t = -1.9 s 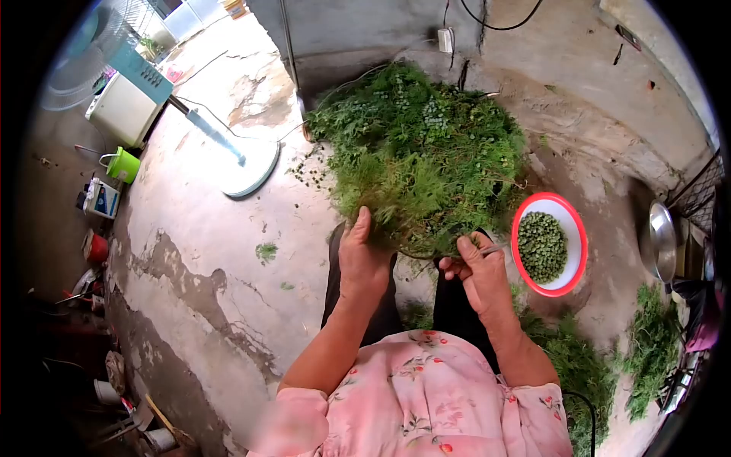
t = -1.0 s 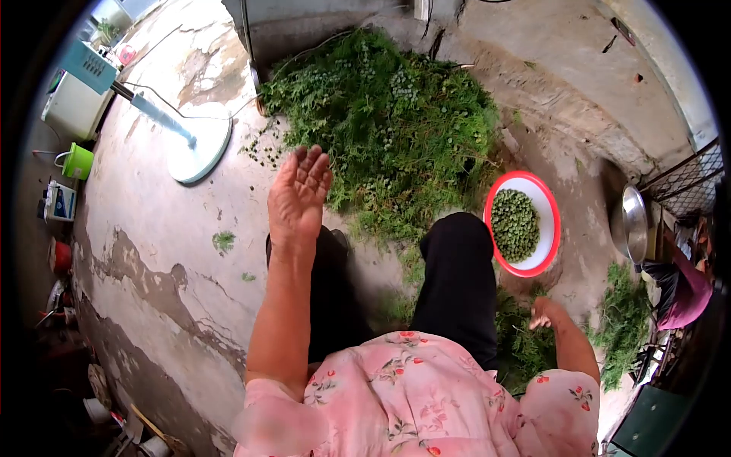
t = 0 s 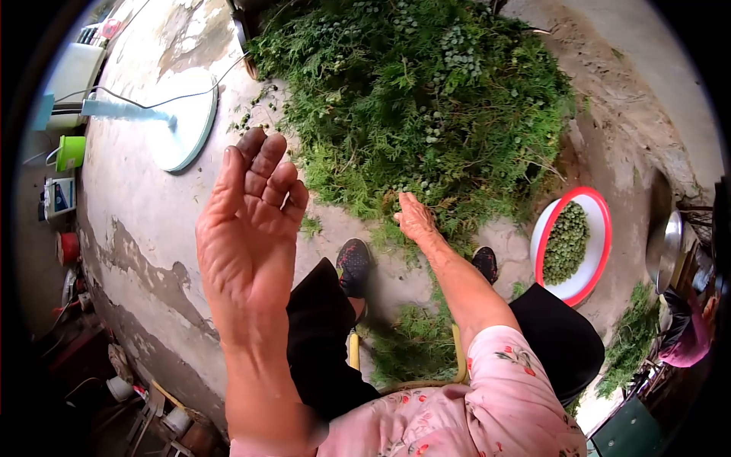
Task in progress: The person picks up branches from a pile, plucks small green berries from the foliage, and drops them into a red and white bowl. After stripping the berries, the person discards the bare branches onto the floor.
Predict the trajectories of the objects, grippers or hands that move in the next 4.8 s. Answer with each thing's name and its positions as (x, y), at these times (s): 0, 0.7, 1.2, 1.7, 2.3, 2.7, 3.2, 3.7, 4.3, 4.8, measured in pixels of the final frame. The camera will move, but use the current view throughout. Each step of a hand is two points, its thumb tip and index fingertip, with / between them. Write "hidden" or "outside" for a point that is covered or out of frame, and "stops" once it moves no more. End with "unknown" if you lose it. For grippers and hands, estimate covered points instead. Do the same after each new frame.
forked green cypress branch: (394, 189) (393, 183) (397, 139) (497, 63) (438, 107) (482, 108) (494, 150) (429, 128) (427, 113) (509, 122)
left hand: (222, 155)/(256, 137) (221, 151)/(251, 131) (207, 154)/(232, 138) (418, 156)/(354, 100) (466, 135)/(441, 101) (479, 162)/(429, 175) (448, 187)/(429, 183) (454, 146)/(443, 152) (402, 95)/(421, 87) (434, 119)/(422, 113)
right hand: (397, 216)/(402, 193) (415, 196)/(419, 197) (472, 133)/(472, 133) (565, 155)/(545, 153) (486, 225)/(488, 210) (547, 213)/(558, 143) (590, 191)/(588, 164) (672, 189)/(676, 171) (562, 260)/(538, 275) (553, 206)/(561, 199)

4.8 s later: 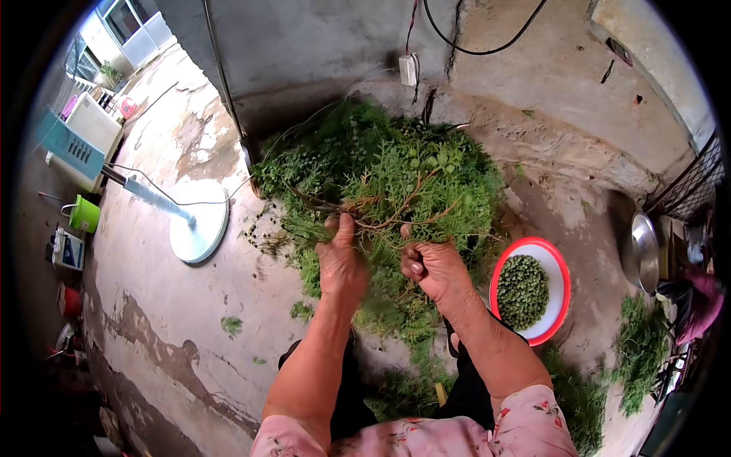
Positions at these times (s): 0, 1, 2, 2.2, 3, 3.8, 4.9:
forked green cypress branch: (377, 208) (382, 213) (369, 230) (371, 231) (364, 232) (372, 237) (377, 231)
left hand: (342, 214)/(341, 213) (413, 243)/(404, 219) (375, 222)/(381, 222) (381, 230)/(386, 229) (365, 222)/(364, 226) (373, 226)/(371, 226) (382, 234)/(381, 227)
right hand: (406, 238)/(409, 233) (388, 238)/(386, 213) (392, 227)/(395, 221) (392, 222)/(401, 216) (425, 203)/(416, 203) (461, 188)/(454, 193) (420, 203)/(412, 228)

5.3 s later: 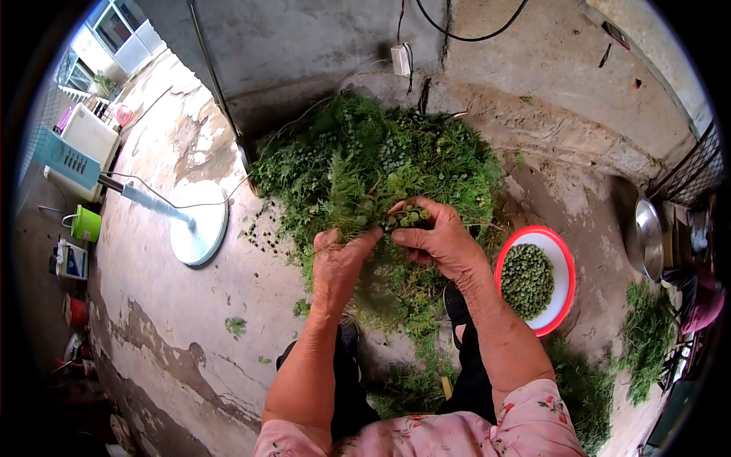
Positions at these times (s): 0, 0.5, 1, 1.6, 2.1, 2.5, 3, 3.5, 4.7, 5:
forked green cypress branch: (365, 226) (361, 228) (364, 230) (386, 253) (389, 275) (343, 312) (400, 365) (440, 381) (427, 409) (430, 408)
handful of green berries: (409, 218) (409, 228) hidden hidden (437, 336) (509, 341) hidden hidden hidden hidden
left hand: (375, 232)/(375, 227) (373, 238)/(366, 229) (375, 242)/(370, 229) (373, 269)/(366, 253) (370, 283)/(370, 275) (336, 314)/(337, 332) (382, 368)/(376, 382) (432, 377)/(426, 391) (429, 415)/(418, 427) (433, 416)/(422, 428)
right hand: (395, 232)/(394, 214) (403, 231)/(393, 217) (387, 237)/(387, 231) (412, 280)/(400, 266) (421, 312)/(420, 332) (521, 330)/(506, 321) (604, 291)/(595, 286) (557, 328)/(552, 322) (467, 398)/(464, 382) (475, 377)/(472, 369)

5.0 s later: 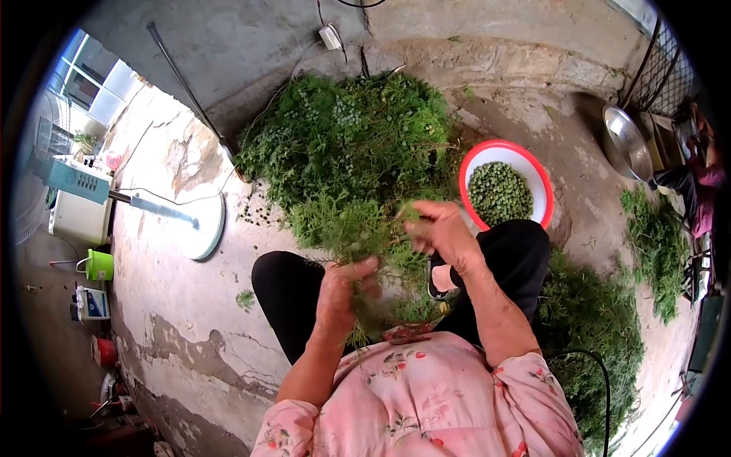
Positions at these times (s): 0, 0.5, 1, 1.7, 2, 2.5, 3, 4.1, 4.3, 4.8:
forked green cypress branch: (360, 246) (352, 243) (344, 243) (342, 241) (345, 244) (348, 244) (357, 241) (364, 250) stops
left hand: (366, 256)/(360, 273) (333, 236)/(340, 251) (331, 238)/(333, 256) (363, 254)/(364, 252) (368, 258)/(368, 257) (364, 253)/(367, 252) (365, 263)/(370, 263) (378, 265)/(379, 274) (382, 269)/(382, 276) (376, 268)/(379, 274)
right hand: (406, 222)/(404, 219) (416, 229)/(412, 233) (382, 260)/(382, 243) (364, 237)/(360, 220) (359, 238)/(361, 227) (384, 224)/(380, 215) (362, 251)/(361, 235) (393, 223)/(384, 217) (385, 235)/(376, 228) (409, 213)/(404, 209)

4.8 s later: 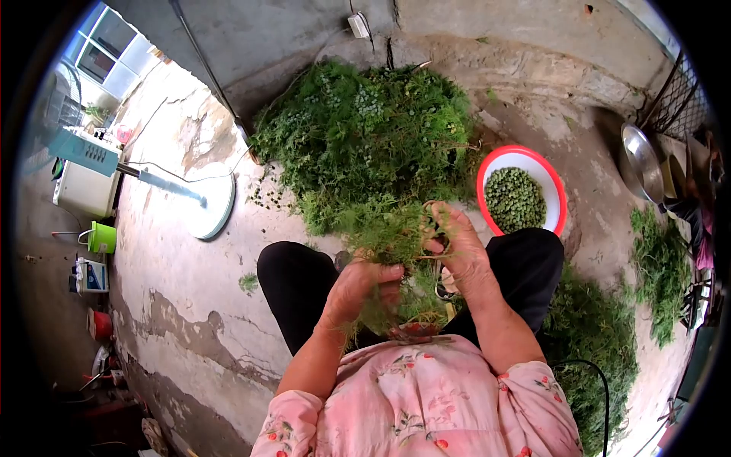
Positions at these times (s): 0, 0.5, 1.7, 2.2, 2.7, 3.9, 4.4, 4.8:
forked green cypress branch: (388, 242) (386, 233) (410, 240) (407, 240) (402, 244) (357, 224) (360, 226) (403, 200)
left hand: (399, 265)/(400, 270) (384, 255)/(381, 248) (382, 252)/(391, 232) (382, 253)/(389, 237) (381, 251)/(385, 248) (316, 210)/(344, 209) (325, 212)/(353, 215) (322, 217)/(347, 216)
right hand: (435, 211)/(430, 206) (540, 175)/(541, 174) (467, 206)/(460, 214) (431, 235)/(429, 215) (427, 242)/(429, 239) (551, 175)/(548, 168) (409, 242)/(391, 224) (425, 219)/(414, 218)

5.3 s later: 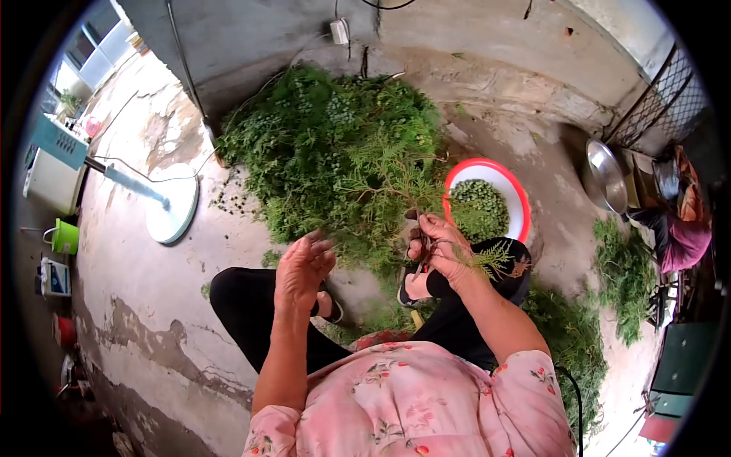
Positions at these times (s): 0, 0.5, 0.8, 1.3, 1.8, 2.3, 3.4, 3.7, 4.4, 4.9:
forked green cypress branch: (411, 194) (573, 204) (555, 201) hidden hidden hidden hidden hidden hidden hidden
small cypress sprig: hidden hidden hidden hidden hidden hidden (348, 181) (306, 161) (309, 147) (333, 173)
left hand: (303, 237)/(316, 234) (289, 239)/(301, 235) (306, 237)/(316, 233) (259, 239)/(271, 232) (194, 249)/(202, 240) (240, 181)/(247, 176) (283, 157)/(291, 162) (294, 148)/(309, 152) (311, 153)/(316, 148) (332, 171)/(338, 171)
right hand: (426, 215)/(417, 218) (560, 205)/(558, 210) (565, 214)/(554, 212) (577, 281)/(579, 285) (564, 217)/(562, 214) (415, 201)/(413, 204) (362, 174)/(363, 173) (311, 171)/(313, 160) (321, 136)/(319, 125) (347, 152)/(344, 158)

